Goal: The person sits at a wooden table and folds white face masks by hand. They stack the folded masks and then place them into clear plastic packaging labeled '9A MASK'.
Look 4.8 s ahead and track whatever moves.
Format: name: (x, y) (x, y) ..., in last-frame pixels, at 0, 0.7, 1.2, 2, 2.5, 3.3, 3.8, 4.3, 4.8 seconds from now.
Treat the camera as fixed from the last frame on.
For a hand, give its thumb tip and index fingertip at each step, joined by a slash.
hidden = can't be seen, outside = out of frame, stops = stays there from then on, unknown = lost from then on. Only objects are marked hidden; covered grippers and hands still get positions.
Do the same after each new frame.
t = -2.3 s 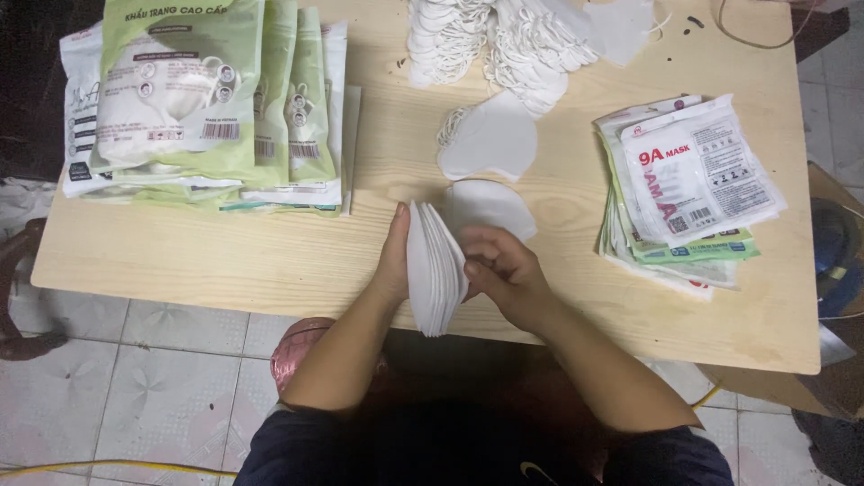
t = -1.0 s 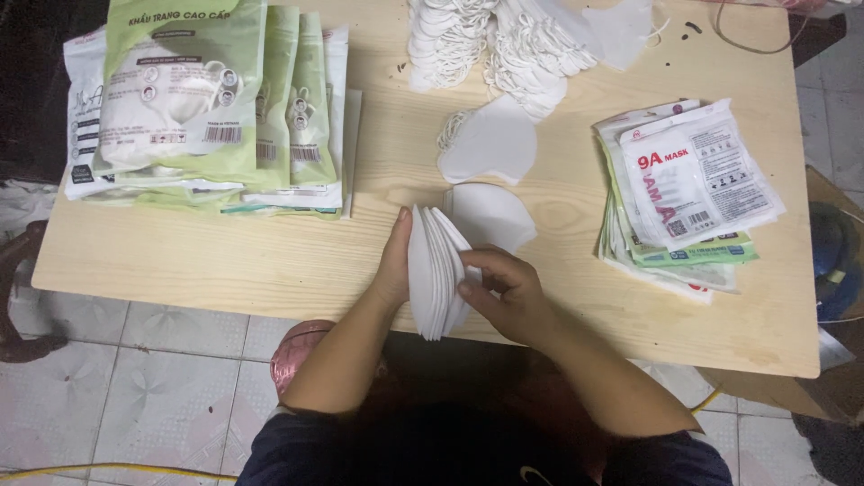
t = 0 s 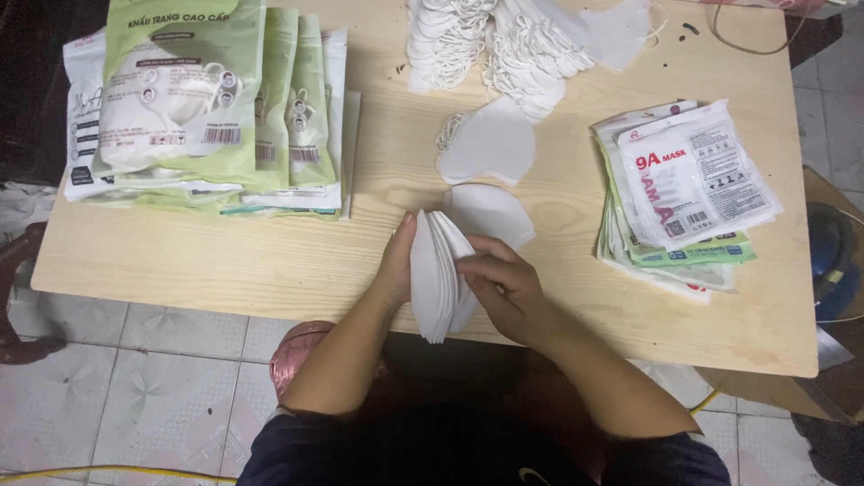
stack of folded white face masks: (440, 274) (439, 273) (441, 273) (442, 272) (443, 272) (450, 269) (478, 271) (542, 323) (529, 348)
left hand: (412, 221)/(440, 224) (412, 219)/(435, 224) (410, 216)/(434, 224) (412, 217)/(439, 220) (412, 217)/(440, 219) (424, 219)/(446, 224) (466, 274)/(456, 257) (558, 194)/(551, 169) (645, 130)/(627, 120)
right hand: (474, 271)/(455, 262) (468, 278)/(454, 264) (449, 308)/(453, 259) (467, 288)/(460, 251) (469, 286)/(463, 252) (473, 282)/(480, 217) (502, 265)/(494, 242) (567, 336)/(571, 306) (544, 336)/(556, 332)

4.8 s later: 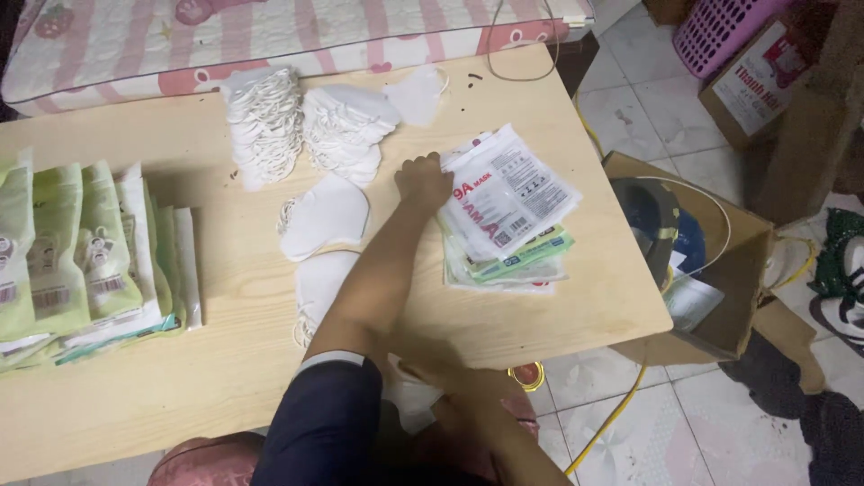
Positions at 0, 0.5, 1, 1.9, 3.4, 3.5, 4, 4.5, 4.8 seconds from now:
stack of folded white face masks: (413, 396) (399, 376) (438, 333) (468, 312) (460, 311) (456, 312) (368, 327) (381, 331) (382, 338)
clear 9A MASK plastic bag: (508, 192) (491, 172) (305, 335) (353, 337) (321, 319) (318, 320) (302, 318) (298, 325) (313, 316)
left hand: (450, 171)/(437, 166) (421, 143)/(426, 141) (324, 284)/(330, 285) (390, 341)/(345, 300) (363, 345)/(343, 314) (350, 344)/(340, 318) (350, 326)/(342, 317) (336, 334)/(323, 298) (349, 334)/(340, 300)
right hand: (415, 381)/(443, 369) (448, 390)/(429, 353) (464, 352)/(468, 337) (486, 331)/(499, 317) (469, 342)/(491, 301) (467, 342)/(487, 305) (390, 340)/(399, 312) (404, 339)/(406, 310) (389, 343)/(394, 318)

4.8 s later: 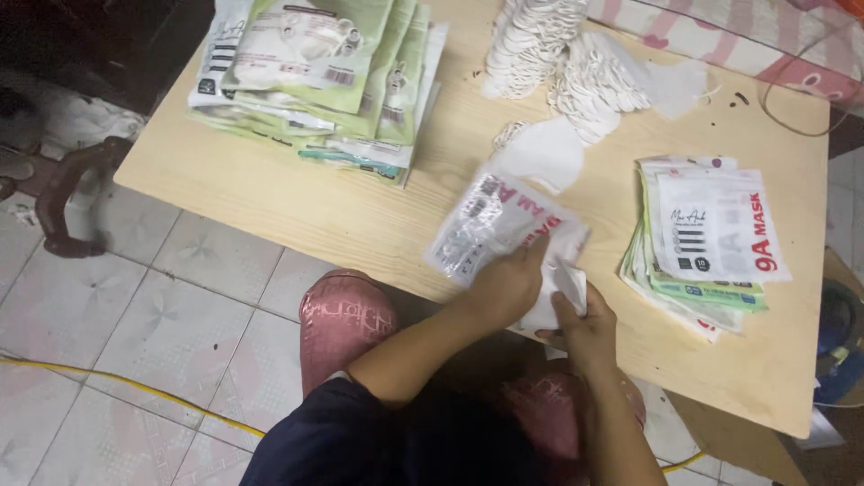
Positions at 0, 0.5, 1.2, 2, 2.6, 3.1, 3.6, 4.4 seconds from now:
clear 9A MASK plastic bag: (504, 235) (514, 246) (505, 339) (521, 304) (544, 294) (562, 280) (511, 288) (553, 257)
left hand: (534, 268)/(545, 235) (547, 303)/(556, 259) (542, 316)/(538, 263) (502, 273)/(498, 250) (487, 292)/(493, 274) (474, 310)/(482, 300) (498, 285)/(489, 276) (543, 353)/(552, 315)
right hand: (561, 295)/(569, 277) (550, 306)/(550, 293) (536, 338)/(521, 323) (565, 296)/(597, 262) (613, 283)/(636, 265) (638, 272)/(663, 259) (554, 279)/(576, 244) (524, 315)/(562, 278)

